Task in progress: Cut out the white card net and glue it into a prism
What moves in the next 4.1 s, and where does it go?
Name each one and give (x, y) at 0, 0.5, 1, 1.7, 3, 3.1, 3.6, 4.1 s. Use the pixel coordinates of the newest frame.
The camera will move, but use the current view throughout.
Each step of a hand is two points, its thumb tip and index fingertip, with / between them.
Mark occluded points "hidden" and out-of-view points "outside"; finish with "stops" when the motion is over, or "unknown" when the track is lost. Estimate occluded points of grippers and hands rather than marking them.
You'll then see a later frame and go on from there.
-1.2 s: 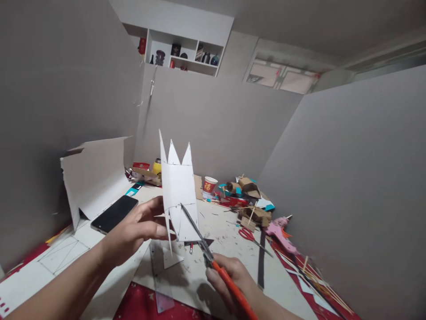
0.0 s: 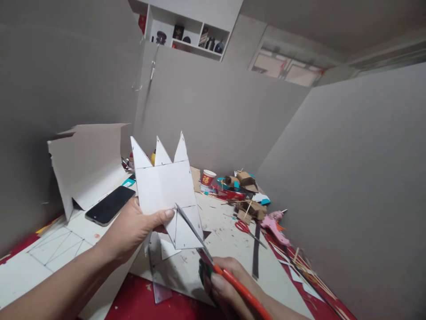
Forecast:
white card net with pointed flaps: (165, 187) (168, 189) (169, 191) (171, 198) (149, 176) (150, 177) (163, 190) (179, 206)
large scissors with orange and green handles: (210, 260) (215, 265) (215, 265) (219, 272) (196, 262) stops
left hand: (176, 211)/(174, 210) (179, 214)/(177, 212) (177, 218)/(174, 217) (172, 227)/(170, 219) (160, 192)/(161, 189) (161, 194)/(163, 191) (171, 212)/(174, 206) (180, 228)/(181, 219)
right hand: (213, 276)/(225, 296) (218, 282)/(234, 308) (226, 288)/(235, 315) (231, 286)/outside (179, 220)/(174, 228) (177, 217)/(174, 228) (191, 209)/(183, 206) (184, 217)/(180, 215)

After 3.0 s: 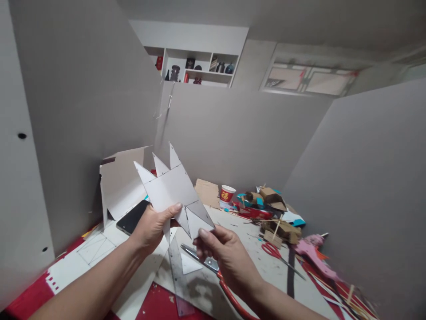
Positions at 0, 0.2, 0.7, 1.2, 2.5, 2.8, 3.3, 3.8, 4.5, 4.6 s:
white card net with pointed flaps: (172, 190) (173, 191) (184, 203) (198, 218) (171, 191) (170, 191) (151, 202) (179, 278) (205, 285) (199, 284)
large scissors with orange and green handles: (217, 271) (217, 271) (217, 271) (217, 271) (219, 270) (227, 275) (235, 283) (246, 294) (258, 284) (257, 282)
left hand: (182, 204)/(182, 202) (183, 206)/(184, 204) (192, 222)/(194, 218) (200, 238)/(201, 230) (179, 207)/(179, 207) (178, 213)/(183, 210) (174, 234)/(182, 231) (196, 249)/(201, 253) (198, 248)/(217, 254) (196, 245)/(214, 245)
right hand: (198, 230)/(194, 238) (197, 227)/(195, 239) (209, 221)/(202, 218) (203, 229)/(200, 227) (253, 296)/(241, 290) (254, 298)/(250, 294) unknown

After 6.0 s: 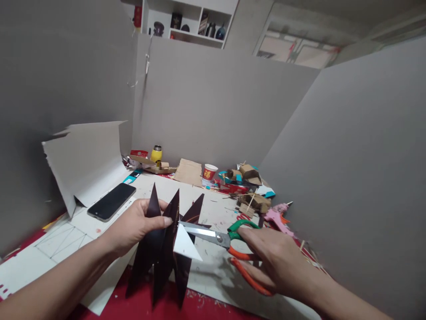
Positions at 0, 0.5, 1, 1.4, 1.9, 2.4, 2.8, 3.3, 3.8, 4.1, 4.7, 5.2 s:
white card net with pointed flaps: (165, 247) (166, 214) (168, 212) (168, 213) (175, 217) (167, 212) (164, 209) (165, 211) (161, 211) (161, 209) (161, 210) (163, 201)
large scissors with orange and green handles: (225, 240) (240, 270) (235, 267) (235, 266) (237, 273) (239, 279) (237, 282) (236, 280) (241, 284) (241, 286) (240, 284) (228, 269)
left hand: (174, 222)/(174, 217) (165, 212)/(169, 204) (168, 218)/(175, 213) (167, 220)/(177, 218) (169, 222)/(180, 222) (166, 234)/(184, 234) (166, 245)/(180, 240) (166, 247)/(181, 243) (166, 256)/(183, 246) (166, 262)/(183, 246) (166, 261)/(182, 246) (150, 212)/(142, 162)
right hand: (236, 255)/(240, 246) (254, 297)/(247, 295) (257, 288)/(246, 311) (249, 278)/(248, 319) (257, 283)/outside (265, 300)/outside outside outside (287, 314)/outside (282, 314)/outside (280, 319)/outside unknown

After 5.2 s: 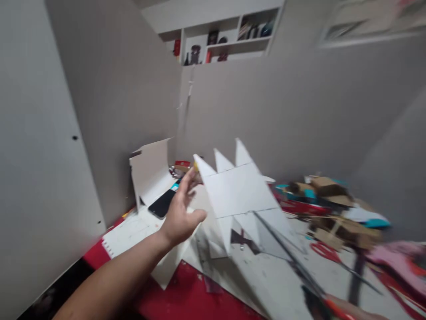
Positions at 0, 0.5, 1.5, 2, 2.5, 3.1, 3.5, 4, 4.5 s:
white card net with pointed flaps: (215, 204) (215, 198) (234, 220) (230, 217) (216, 200) (210, 199) (228, 222) (230, 221) (206, 198)
large scissors with orange and green handles: (297, 296) (283, 282) (268, 281) (268, 281) (268, 281) (265, 273) (269, 276) (269, 276) (269, 267)
left hand: (204, 213)/(196, 170) (226, 217)/(224, 212) (234, 248)/(238, 233) (236, 232)/(239, 225) (222, 214)/(225, 207) (219, 210)/(218, 210) (232, 232)/(234, 232) (226, 215)/(231, 217) (205, 199)/(207, 198)

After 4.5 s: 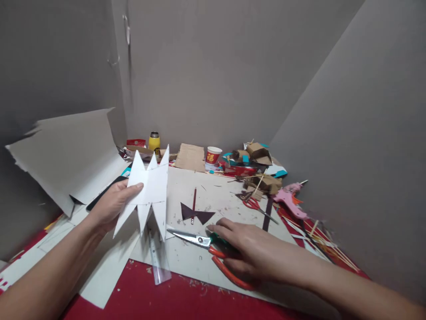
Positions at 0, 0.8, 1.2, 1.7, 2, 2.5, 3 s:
white card net with pointed flaps: (149, 187) (142, 183) (141, 181) (146, 188) (160, 208) (202, 175) (213, 194)
large scissors with orange and green handles: (210, 242) (236, 204) stops
red pencil: (194, 205) (194, 205) (194, 205) (214, 189) hidden hidden hidden
dark brown triangular card offcut: (204, 216) (204, 216) (204, 214) (215, 205) (216, 206) stops
left hand: (147, 188)/(151, 186) (143, 185)/(145, 182) (144, 185)/(145, 180) (148, 187)/(151, 185) (156, 202)/(162, 200) (148, 183)/(157, 195) (165, 245)/(169, 234)
right hand: (229, 254)/(209, 233) (256, 221)/(241, 200) (201, 218)/(189, 203) (219, 210)/(215, 208) (207, 214)/(195, 200) (214, 187)/(207, 186) (229, 209)/(223, 209)

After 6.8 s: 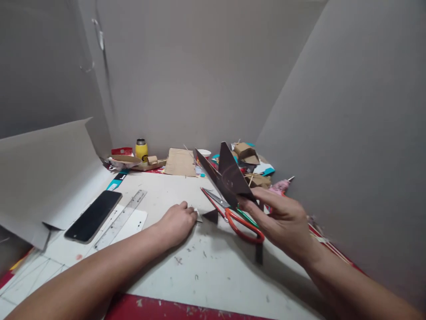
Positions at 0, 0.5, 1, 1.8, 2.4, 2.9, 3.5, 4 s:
white card net with pointed flaps: (232, 182) (186, 230) (185, 250) (186, 250) (186, 250) (187, 250) (187, 253) (186, 255)
left hand: (195, 221)/(196, 223) (151, 204)/(157, 205) (177, 280)/(183, 280) (168, 267)/(179, 270) (167, 284)/(182, 277) (170, 287)/(185, 276) (164, 287)/(186, 277) unknown
right hand: (242, 200)/(236, 201) (220, 239)/(208, 238) (208, 261)/(203, 264) (211, 270)/(209, 279) (208, 266)/(211, 280) (218, 275)/(214, 270) (203, 265)/(213, 278) (208, 270)/(204, 275)

